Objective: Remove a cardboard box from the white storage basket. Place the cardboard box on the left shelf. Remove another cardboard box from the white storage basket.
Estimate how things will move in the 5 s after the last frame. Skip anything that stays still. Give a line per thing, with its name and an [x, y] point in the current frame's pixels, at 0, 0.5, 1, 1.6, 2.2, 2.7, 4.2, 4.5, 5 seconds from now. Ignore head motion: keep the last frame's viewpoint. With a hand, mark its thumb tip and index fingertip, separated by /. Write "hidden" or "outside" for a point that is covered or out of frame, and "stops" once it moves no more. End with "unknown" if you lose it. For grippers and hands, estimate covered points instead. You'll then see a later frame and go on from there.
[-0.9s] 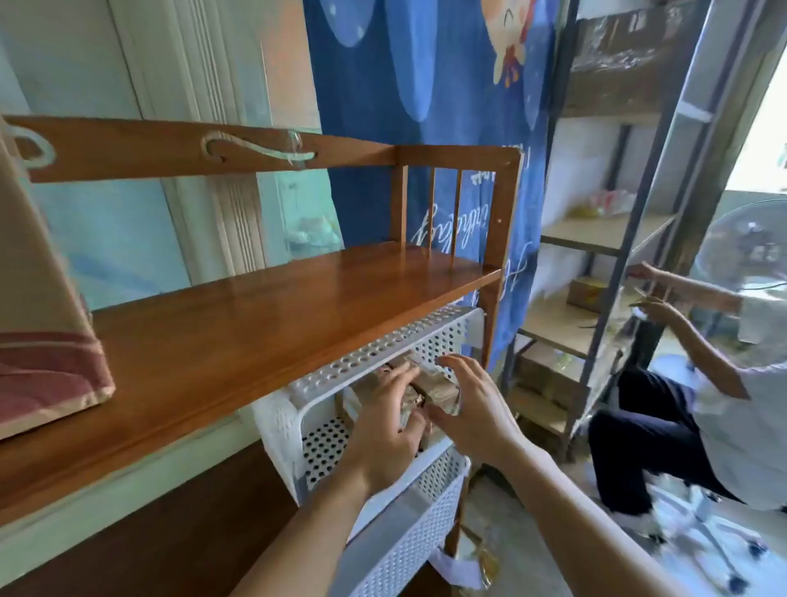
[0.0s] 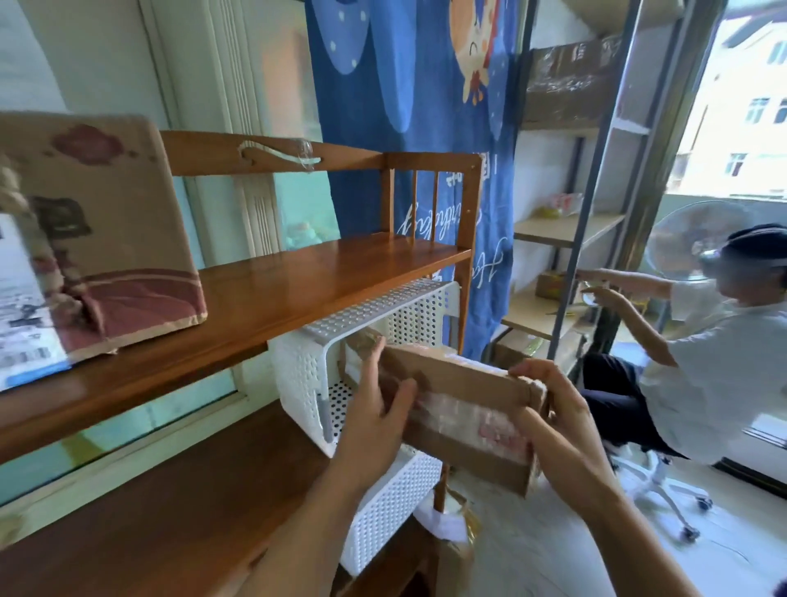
right hand: [517, 417]/[506, 382] outside unknown

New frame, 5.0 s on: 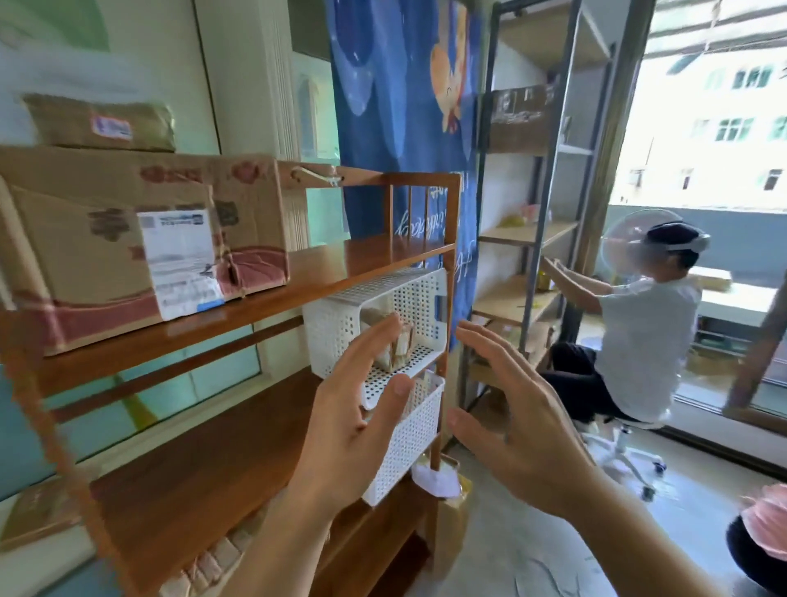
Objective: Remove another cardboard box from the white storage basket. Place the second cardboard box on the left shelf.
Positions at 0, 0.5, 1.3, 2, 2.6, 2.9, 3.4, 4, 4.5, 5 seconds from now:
crumpled cardboard box with clear tape: [396, 342] [396, 342] [432, 341] outside hidden hidden hidden hidden hidden hidden
left hand: [407, 370]/[407, 315] [395, 313]/[390, 295] [397, 332]/[382, 307] unknown
right hand: [441, 408]/[453, 324] [399, 323]/[407, 300] [450, 330]/[445, 298] outside unknown

